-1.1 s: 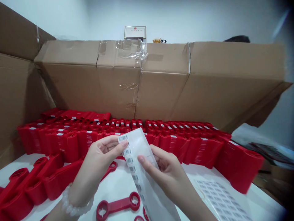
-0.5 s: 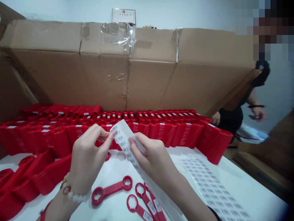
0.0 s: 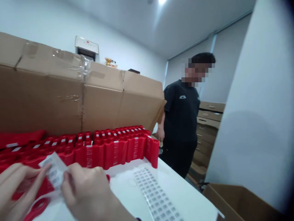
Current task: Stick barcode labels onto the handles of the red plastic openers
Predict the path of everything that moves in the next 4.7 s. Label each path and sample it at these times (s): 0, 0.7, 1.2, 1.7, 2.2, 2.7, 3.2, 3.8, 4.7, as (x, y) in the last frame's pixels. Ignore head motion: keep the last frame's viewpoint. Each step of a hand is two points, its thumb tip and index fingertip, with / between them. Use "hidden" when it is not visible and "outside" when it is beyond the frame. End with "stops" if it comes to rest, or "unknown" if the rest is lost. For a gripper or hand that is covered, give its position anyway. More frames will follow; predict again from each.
white barcode label sheet: (56, 172) (119, 167) (113, 172) (112, 173) (110, 182) (82, 184) (82, 182) (84, 180) (85, 181)
red plastic opener: hidden outside outside outside (49, 185) (47, 173) (53, 162) (55, 159) (58, 159)
right hand: (64, 180)/(72, 181) (116, 135)/(118, 142) (109, 137)/(110, 143) (106, 140)/(110, 148) (101, 141)/(106, 149) (72, 157)/(72, 157) (75, 151)/(76, 156) (75, 151)/(79, 154) (77, 150)/(80, 156)

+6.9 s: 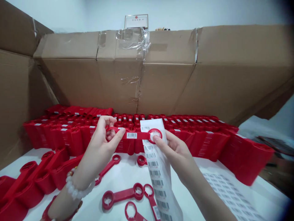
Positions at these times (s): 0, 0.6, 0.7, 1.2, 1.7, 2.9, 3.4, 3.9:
white barcode label sheet: (159, 171) outside outside outside stops
red plastic opener: (134, 136) (122, 200) outside outside outside outside stops
red plastic opener: (140, 218) (140, 218) (140, 218) (140, 218) (140, 218) outside outside outside
red plastic opener: (155, 210) (155, 210) (155, 210) (157, 213) (161, 214) outside outside hidden
red plastic opener: (163, 213) (163, 213) (163, 213) (165, 213) (169, 219) hidden hidden hidden
left hand: (126, 128)/(118, 124) (117, 201)/(113, 205) outside outside/(126, 210) outside outside outside (148, 218)/(147, 219)
right hand: (152, 133)/(147, 131) (181, 172)/(174, 167) (188, 176)/(182, 169) (161, 217)/outside outside outside outside outside

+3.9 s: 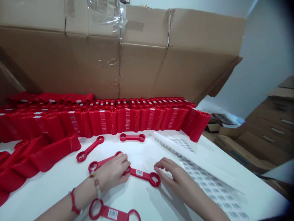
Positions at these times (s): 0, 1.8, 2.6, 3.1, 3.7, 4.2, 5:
white barcode label sheet: (194, 158) (194, 158) (194, 158) (194, 158) (209, 177) (197, 163) (88, 81)
red plastic opener: (114, 214) (136, 188) (134, 188) stops
pair of red plastic openers: (105, 161) (105, 161) (105, 161) (110, 164) stops
left hand: (128, 171)/(127, 173) (119, 178)/(122, 167) (111, 173)/(114, 163) (105, 169)/(107, 167) unknown
right hand: (157, 166)/(156, 171) (152, 192)/(144, 188) (148, 187)/(143, 165) (156, 152)/(154, 144) (175, 143)/(174, 141) (173, 132)/(177, 136) (117, 101)/(123, 99)

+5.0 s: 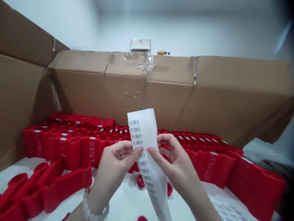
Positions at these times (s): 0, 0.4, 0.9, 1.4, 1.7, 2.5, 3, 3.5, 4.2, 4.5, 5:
pair of red plastic openers: outside outside outside outside outside outside outside (130, 198) (131, 176) (130, 181) (131, 180)
left hand: (144, 147)/(144, 147) (143, 147)/(141, 144) (135, 142)/(133, 141) (134, 146)/(126, 152) (156, 186)/(149, 155) outside/(139, 182) outside outside/(131, 209) (135, 180)/(127, 190) (132, 184)/(125, 192) (138, 188)/(129, 189)
right hand: (148, 147)/(151, 142) (150, 153)/(147, 156) (144, 159)/(143, 165) (140, 166)/(137, 167) (146, 168)/(142, 163) (163, 162)/(157, 154) (183, 160)/(174, 153) (178, 158)/(167, 155) (157, 155)/(147, 147) (155, 153)/(145, 149) (148, 160)/(146, 156)

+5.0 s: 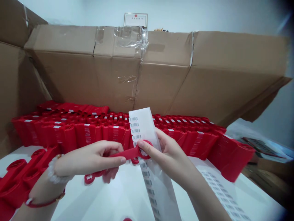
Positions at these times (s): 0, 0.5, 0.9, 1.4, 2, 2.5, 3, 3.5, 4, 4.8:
white barcode label sheet: (153, 167) (137, 162) (139, 161) (144, 163) (150, 166) (160, 160) (162, 160) (163, 159) (163, 160) (161, 151)
pair of red plastic openers: (122, 156) (114, 158) (116, 152) (122, 145) (129, 143) (134, 144) (136, 144) (136, 144) (136, 144) (134, 132)
left hand: (128, 162)/(121, 163) (124, 125)/(122, 123) (124, 124)/(123, 122) (127, 129)/(126, 125) (128, 141)/(131, 134) (133, 141)/(125, 154) (133, 142)/(125, 153) (133, 143)/(124, 153) (135, 138)/(124, 153) (126, 138)/(76, 116)
right hand: (139, 139)/(137, 136) (128, 147)/(132, 146) (130, 145)/(136, 149) (134, 141)/(139, 142) (142, 135)/(145, 135) (149, 131)/(152, 130) (152, 132)/(155, 130) (152, 133)/(156, 131) (152, 133)/(156, 132) (158, 125)/(159, 121)

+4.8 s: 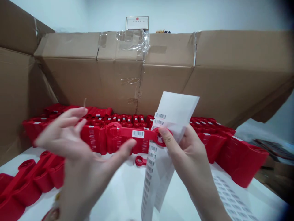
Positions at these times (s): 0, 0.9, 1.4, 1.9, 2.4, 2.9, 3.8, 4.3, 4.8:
white barcode label sheet: (164, 153) (161, 154) (156, 157) (156, 156) (158, 162) (158, 163) (160, 161) (155, 157) (152, 157)
pair of red plastic openers: (137, 134) (134, 134) (131, 138) (135, 134) (132, 140) (131, 142) (131, 144) (132, 136) (133, 136)
left hand: (129, 139)/(82, 119) (117, 134)/(92, 113) (117, 127)/(91, 114) (124, 137)/(114, 125) (130, 143)/(114, 142) (131, 142)/(114, 140) (131, 145)/(116, 141) (136, 144)/(104, 118) (121, 133)/(110, 116)
right hand: (161, 126)/(162, 123) (159, 124)/(157, 121) (155, 127)/(155, 125) (157, 126)/(160, 124) (154, 130)/(156, 126) (152, 131)/(154, 128) (153, 133)/(155, 130) (157, 130)/(159, 129) (158, 127)/(157, 123)

